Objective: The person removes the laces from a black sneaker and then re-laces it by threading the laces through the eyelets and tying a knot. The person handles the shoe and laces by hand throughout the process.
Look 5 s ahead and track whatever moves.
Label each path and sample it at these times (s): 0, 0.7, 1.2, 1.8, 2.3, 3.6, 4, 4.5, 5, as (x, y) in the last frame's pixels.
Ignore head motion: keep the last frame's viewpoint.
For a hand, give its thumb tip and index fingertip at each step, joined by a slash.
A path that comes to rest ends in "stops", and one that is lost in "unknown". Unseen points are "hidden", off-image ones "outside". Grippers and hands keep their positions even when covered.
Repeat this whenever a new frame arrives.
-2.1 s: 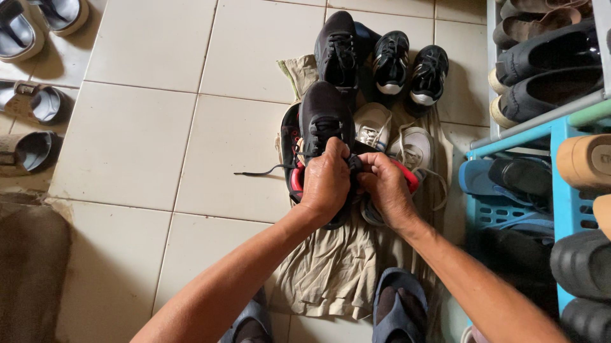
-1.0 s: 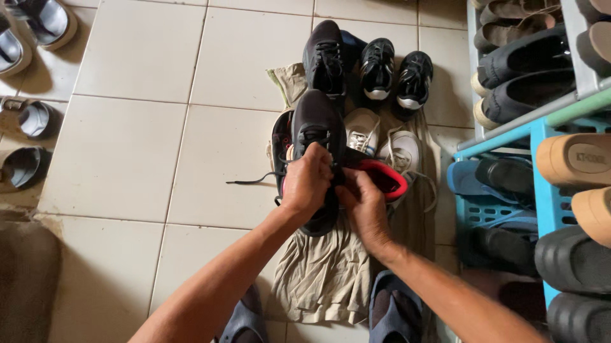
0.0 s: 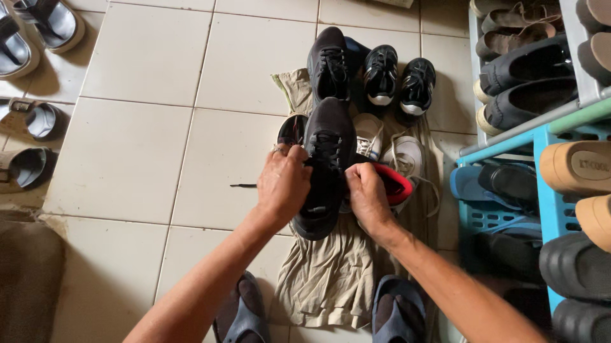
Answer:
black sneaker: (326, 167) (320, 165) (321, 163) (321, 164) (316, 166) (268, 96) (311, 150) (312, 156) (306, 149)
black sneaker: (328, 65) (328, 65) (328, 65) (328, 65) (328, 65) (328, 65) (328, 65) (332, 41) outside
black shoelace: (327, 150) (322, 150) (319, 148) (321, 148) (315, 151) (254, 71) (305, 125) (306, 131) (298, 127)
left hand: (307, 170)/(304, 157) (297, 179)/(294, 170) (301, 180)/(296, 171) (299, 182)/(293, 171) (298, 185)/(290, 182) (241, 108)/(243, 126) (288, 158)/(282, 166) (287, 166)/(282, 174) (285, 169)/(279, 174)
right hand: (348, 170)/(347, 176) (461, 123)/(457, 124) (348, 170)/(344, 160) (398, 157)/(395, 150) (434, 148)/(431, 140) (381, 131)/(379, 124) (359, 96)/(362, 106) (350, 105)/(350, 107) (381, 142)/(385, 125)

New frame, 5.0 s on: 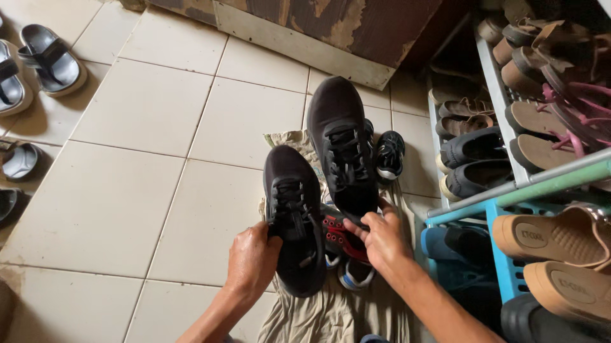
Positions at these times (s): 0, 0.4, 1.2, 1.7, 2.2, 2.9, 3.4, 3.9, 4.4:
black sneaker: (294, 219) (296, 208) (298, 204) (295, 200) (294, 196) (290, 195) (286, 195) stops
black sneaker: (344, 151) (365, 204) (360, 204) (333, 204) (344, 199) (335, 195) (329, 188) stops
black shoelace: (288, 198) (291, 195) (294, 193) (292, 190) (290, 186) (286, 186) (282, 185) (279, 183) (277, 184)
left hand: (273, 239)/(267, 242) (272, 243)/(272, 240) (273, 240)/(276, 232) (269, 235)/(271, 235) (269, 232)/(269, 232) (266, 232)/(270, 221) (265, 231)/(267, 226) (263, 230)/(265, 227) (262, 231)/(262, 230)
right hand: (363, 215)/(366, 199) (361, 248)/(367, 224) (356, 253)/(368, 228) (356, 252)/(366, 225) (356, 249)/(365, 225) (355, 245)/(360, 224) (351, 241)/(355, 220) (350, 237)/(353, 216) (349, 237)/(352, 215)

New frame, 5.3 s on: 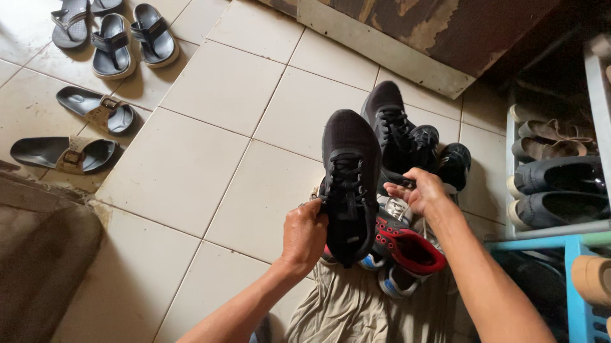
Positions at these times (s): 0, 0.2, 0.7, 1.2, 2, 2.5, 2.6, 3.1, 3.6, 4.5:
black sneaker: (349, 186) (353, 189) (356, 213) (357, 214) (365, 221) (371, 217) (370, 217) (364, 218) (364, 218) (361, 214)
black sneaker: (391, 131) (385, 152) (373, 146) stops
black shoelace: (346, 173) (350, 179) (352, 197) (350, 198) (397, 201) (406, 192) (411, 189) (393, 214) (379, 195) (359, 199)
left hand: (321, 215)/(322, 213) (323, 218)/(326, 214) (332, 232)/(331, 228) (332, 229)/(329, 225) (398, 218)/(410, 184) (383, 210)/(390, 186) (376, 215)/(382, 184) (382, 216)/(376, 199) (374, 186)/(379, 190) (355, 231)/(359, 228)
right hand: (408, 173)/(401, 176) (391, 178)/(391, 182) (403, 229)/(395, 219) (383, 227)/(383, 222) (419, 206)/(397, 194) (446, 176)/(442, 174) (461, 173)/(455, 168) (439, 177)/(433, 170) (384, 198)/(380, 189) (414, 185)/(414, 184)

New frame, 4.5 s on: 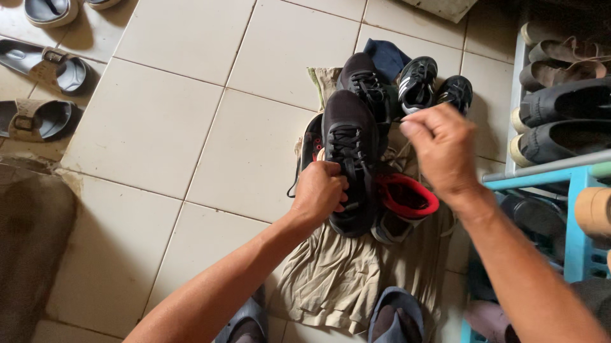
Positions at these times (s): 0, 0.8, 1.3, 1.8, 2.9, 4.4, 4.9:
black shoelace: (346, 146) (345, 145) (346, 145) (342, 145) (344, 148) (330, 153) (349, 148)
left hand: (344, 180)/(348, 177) (357, 181)/(363, 176) (351, 175)/(353, 179) (335, 172)/(342, 171) (320, 166)/(327, 167) (300, 143)/(304, 143) (340, 135)/(335, 127)
right hand: (408, 125)/(408, 125) (367, 171)/(368, 170) (371, 170)/(368, 165) (354, 170)/(355, 169) (358, 193)/(356, 164) (359, 144)/(346, 139) (384, 125)/(380, 129)

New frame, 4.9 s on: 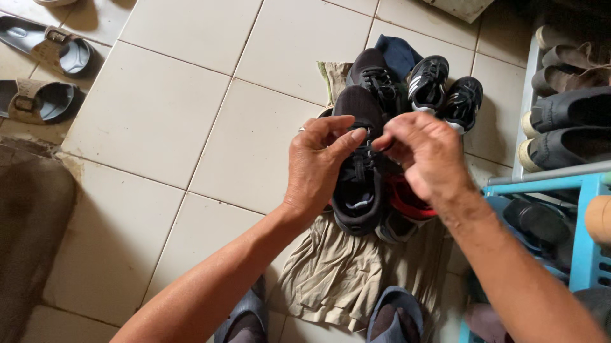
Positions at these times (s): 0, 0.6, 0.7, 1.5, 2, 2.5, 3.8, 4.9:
black shoelace: (364, 148) (351, 148) stops
left hand: (358, 133)/(351, 125) (326, 175)/(327, 176) (324, 175)/(326, 177) (327, 178)/(330, 179) (325, 175)/(330, 176) stops
right hand: (402, 125)/(397, 129) (350, 175)/(351, 181) (345, 176)/(349, 182) (341, 166)/(346, 174) (347, 168)/(350, 177) (352, 166)/(354, 175) (345, 165)/(347, 172) (388, 142)/(386, 148)

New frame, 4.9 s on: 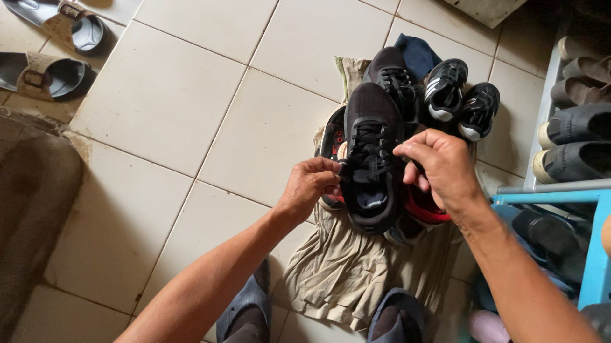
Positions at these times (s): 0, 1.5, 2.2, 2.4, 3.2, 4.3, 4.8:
left hand: (336, 176)/(341, 173) (340, 180)/(346, 174) (343, 178)/(345, 167) (344, 179)/(342, 164) (345, 183)/(358, 161) (347, 179)/(341, 162) (348, 189)/(332, 155)
right hand: (408, 145)/(404, 152) (423, 154)/(417, 159) (343, 226)/(350, 225) (340, 231)/(346, 227) (343, 233)/(352, 232) (346, 232)/(353, 230) (352, 231)/(359, 229)

